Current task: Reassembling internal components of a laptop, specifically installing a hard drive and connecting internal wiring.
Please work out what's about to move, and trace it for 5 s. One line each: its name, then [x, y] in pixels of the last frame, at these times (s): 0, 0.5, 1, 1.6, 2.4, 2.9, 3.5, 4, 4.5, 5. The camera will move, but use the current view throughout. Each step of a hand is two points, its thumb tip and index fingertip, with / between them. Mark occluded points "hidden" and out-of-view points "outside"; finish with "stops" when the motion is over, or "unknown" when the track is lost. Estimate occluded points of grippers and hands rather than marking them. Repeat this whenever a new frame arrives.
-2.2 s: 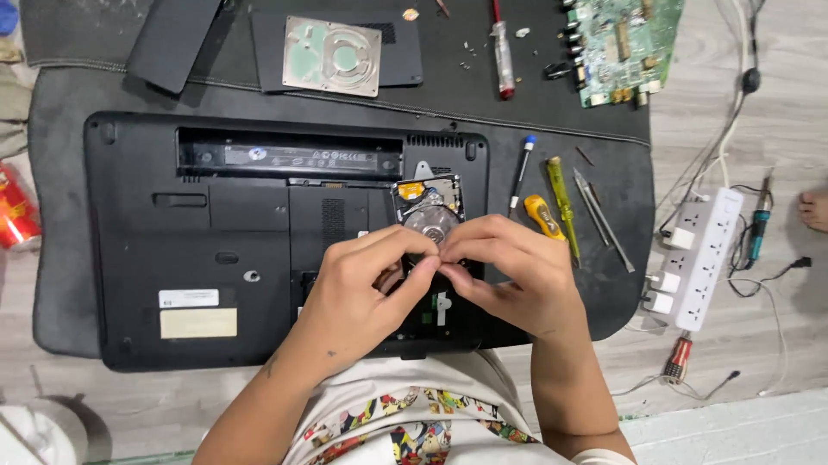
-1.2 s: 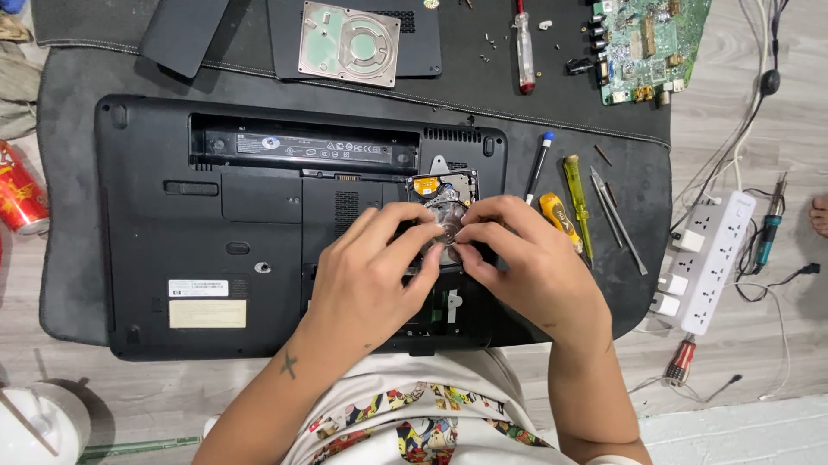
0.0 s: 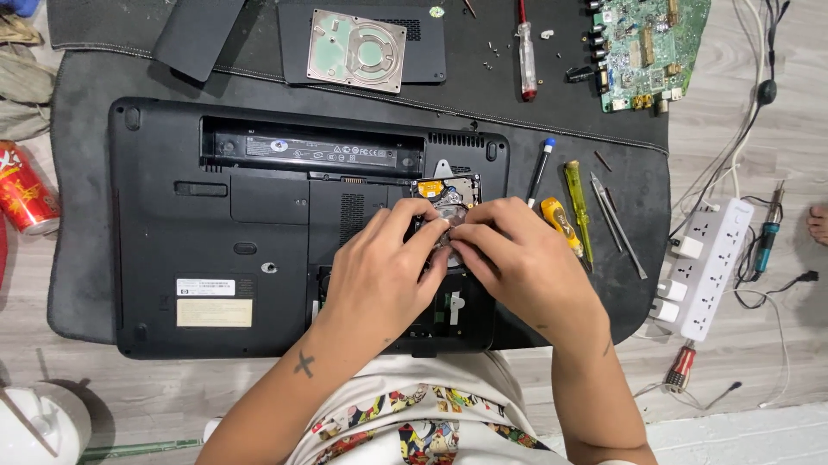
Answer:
yellow-handled screwdriver: [560, 223] [560, 223] [560, 223] [560, 223] [560, 223] [560, 223] [560, 223] [560, 223] [559, 226] [527, 238]
right hand: [460, 244]/[456, 233] [451, 240]/[455, 235] [458, 248]/[459, 250] [458, 248]/[456, 248] [460, 239]/[457, 227] [451, 243]/[453, 237] [461, 245]/[455, 240] [474, 258]/[464, 252] [555, 236]/[573, 223] [506, 248]/[520, 232]

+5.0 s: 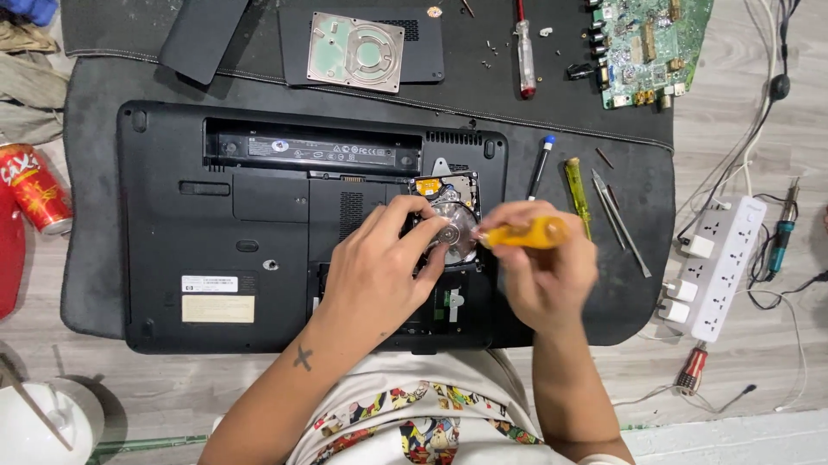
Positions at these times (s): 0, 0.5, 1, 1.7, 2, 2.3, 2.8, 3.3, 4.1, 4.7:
yellow-handled screwdriver: [523, 234] [503, 220] [595, 198] [594, 198] [578, 204] [500, 222] [483, 218] [481, 224] [482, 227] [476, 232]
right hand: [500, 244]/[515, 229] [477, 233]/[492, 218] [580, 209]/[592, 205] [601, 215]/[588, 163] [574, 223]/[597, 161] [481, 235]/[523, 194] [467, 235]/[499, 196] [456, 240]/[505, 209] [455, 235]/[489, 209] [487, 243]/[468, 240]

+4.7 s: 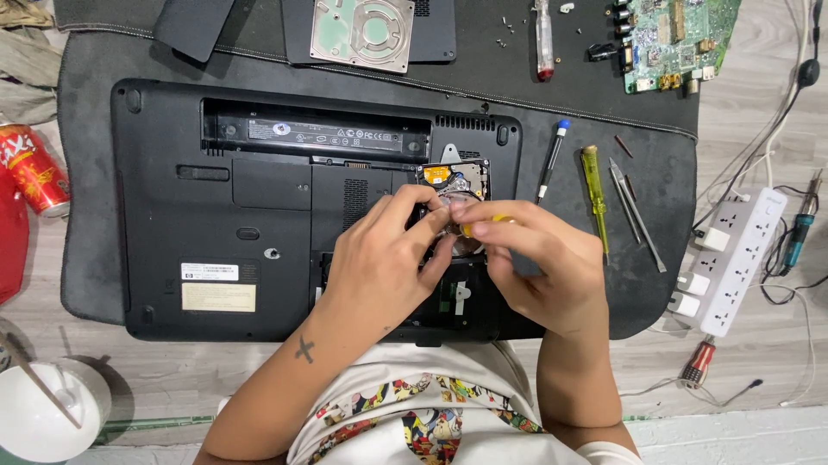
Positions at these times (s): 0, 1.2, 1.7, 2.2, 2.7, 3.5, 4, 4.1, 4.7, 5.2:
right hand: [497, 235]/[477, 232] [485, 235]/[496, 217] [473, 245]/[483, 230] [463, 243]/[479, 214] [502, 227]/[490, 209] [477, 238]/[488, 221] [507, 239]/[488, 211] [489, 240]/[491, 213] [494, 240]/[476, 215] [476, 244]/[456, 233]

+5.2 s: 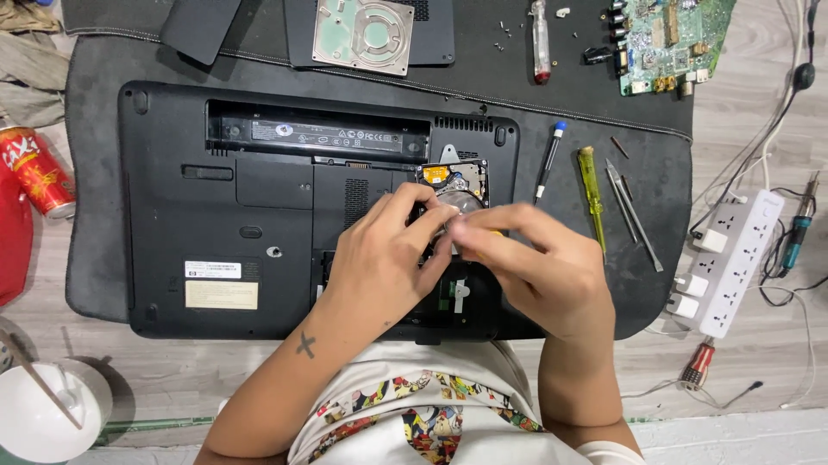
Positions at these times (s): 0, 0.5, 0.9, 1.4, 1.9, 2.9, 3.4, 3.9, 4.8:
yellow-handled screwdriver: [489, 234] [486, 230] [476, 239] [483, 253] [485, 257] [506, 253] [498, 255] [497, 227] [539, 243]
left hand: [449, 235]/[448, 218] [451, 231]/[448, 216] [449, 232]/[444, 216] [451, 235]/[449, 239] [448, 237]/[449, 239] [442, 235]/[433, 225] [455, 239]/[447, 223] [442, 240]/[445, 210] [448, 239]/[451, 202]
right hand: [475, 241]/[455, 230] [473, 237]/[460, 230] [474, 245]/[461, 219] [470, 244]/[460, 232] [461, 249]/[462, 242] [483, 249]/[484, 228] [477, 253]/[476, 230] [486, 227]/[479, 204] [513, 251]/[546, 216]

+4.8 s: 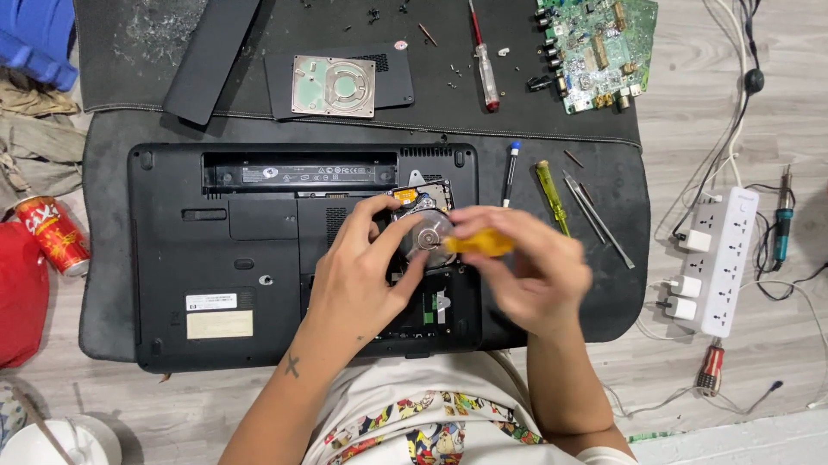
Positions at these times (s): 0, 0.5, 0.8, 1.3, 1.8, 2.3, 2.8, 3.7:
yellow-handled screwdriver: [479, 242] [573, 237] [578, 228] [533, 219] [532, 211] [529, 200] [541, 202] [511, 208]
left hand: [418, 255]/[416, 221] [427, 254]/[418, 202] [421, 249]/[423, 198] [423, 243]/[426, 201] [420, 247]/[423, 231] [421, 254]/[410, 226] [404, 244]/[400, 219] [400, 241]/[394, 215]
right hand: [464, 254]/[481, 218] [565, 237]/[594, 211] [572, 227]/[593, 191] [518, 217]/[529, 185] [506, 208]/[519, 197] [505, 195]/[520, 194] [540, 207]/[538, 189] [437, 229]/[426, 209]

